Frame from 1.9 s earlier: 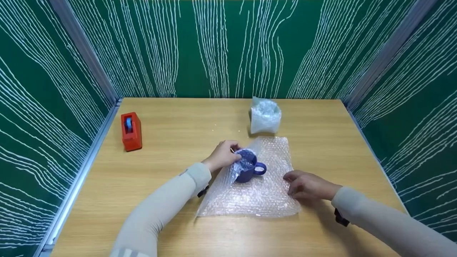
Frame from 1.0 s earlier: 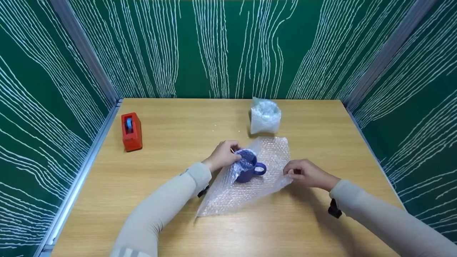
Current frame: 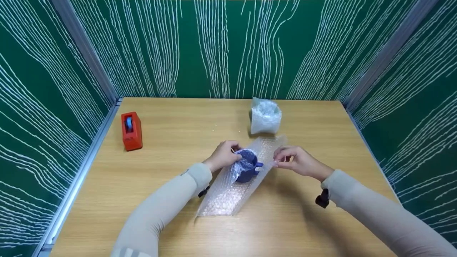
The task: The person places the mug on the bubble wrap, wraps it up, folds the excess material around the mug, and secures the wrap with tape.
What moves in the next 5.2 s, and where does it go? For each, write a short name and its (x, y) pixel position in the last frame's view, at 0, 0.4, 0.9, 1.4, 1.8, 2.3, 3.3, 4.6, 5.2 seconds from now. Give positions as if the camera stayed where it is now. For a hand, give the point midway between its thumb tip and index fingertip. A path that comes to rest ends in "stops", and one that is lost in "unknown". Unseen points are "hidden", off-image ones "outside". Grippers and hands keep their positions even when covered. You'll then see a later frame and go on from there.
dark blue mug: (246, 166) (245, 166) (246, 166) (245, 166) (245, 166) (244, 166) (243, 166) (239, 163) (234, 163)
left hand: (250, 154) (251, 153) (249, 150) (252, 150) (252, 152) (252, 154) (252, 155) (244, 153) (241, 147)
right hand: (283, 164) (273, 159) (266, 153) (263, 154) (260, 152) (258, 166) (256, 171) (253, 169) (250, 167)

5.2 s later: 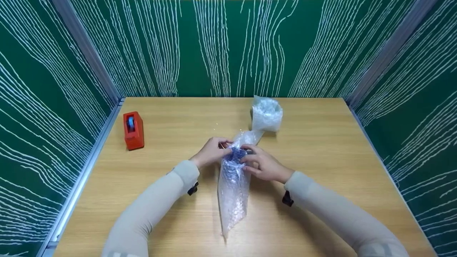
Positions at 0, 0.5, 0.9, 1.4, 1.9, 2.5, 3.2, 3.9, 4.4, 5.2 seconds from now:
clear bubble wrap sheet: (235, 177) (234, 176) (234, 175) (233, 176) (231, 176) (230, 177) (228, 178) (229, 177) (228, 177) (225, 180)
left hand: (242, 146) (242, 145) (243, 144) (243, 143) (243, 145) (246, 148) (248, 153) (248, 153) (248, 150) (247, 143)
right hand: (251, 165) (250, 157) (249, 158) (249, 160) (252, 154) (272, 147) (271, 142) (268, 138) (264, 142) (252, 154)

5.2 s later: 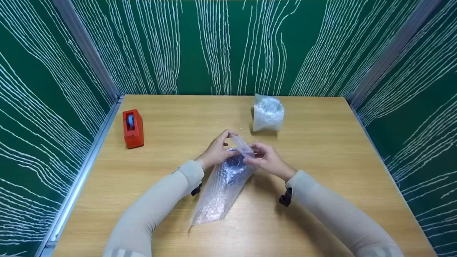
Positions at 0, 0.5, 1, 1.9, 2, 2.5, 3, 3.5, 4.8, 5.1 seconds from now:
dark blue mug: (234, 166) (234, 165) (234, 165) (235, 166) (235, 165) (235, 165) (239, 159) (240, 150) stops
clear bubble wrap sheet: (226, 180) (225, 182) (226, 182) (226, 182) (226, 182) (227, 182) (232, 178) (237, 171) stops
left hand: (248, 143) (243, 147) (240, 143) (243, 152) (244, 152) (241, 157) (243, 152) (246, 147) (251, 153) (252, 151)
right hand: (254, 153) (251, 159) (251, 161) (252, 155) (252, 157) (252, 156) (254, 149) (254, 138) (257, 152) (256, 149)

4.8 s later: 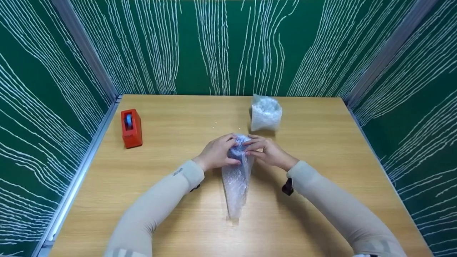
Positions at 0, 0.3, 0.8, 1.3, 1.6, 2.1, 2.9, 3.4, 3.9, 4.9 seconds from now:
right hand: (256, 151) (255, 148) (255, 147) (255, 156) (255, 152) (254, 150) (253, 148) (260, 159) (256, 176) (253, 178)

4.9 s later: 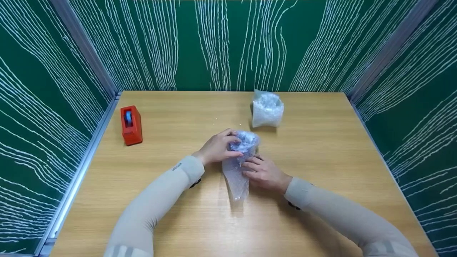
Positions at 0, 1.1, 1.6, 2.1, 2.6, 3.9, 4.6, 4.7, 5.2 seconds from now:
clear bubble wrap sheet: (239, 161) (242, 149) stops
left hand: (252, 147) (252, 154) (248, 149) (248, 143) (245, 133) (248, 136) (249, 136) (247, 134) (220, 128)
right hand: (254, 175) (257, 155) (257, 152) (258, 149) (257, 146) (252, 140) stops

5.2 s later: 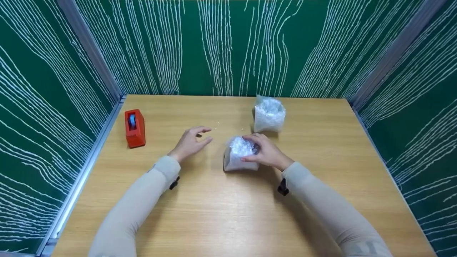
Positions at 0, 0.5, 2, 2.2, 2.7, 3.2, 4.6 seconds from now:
left hand: (221, 132) (196, 131) (140, 127) (139, 128) (140, 130) (142, 129) (141, 141)

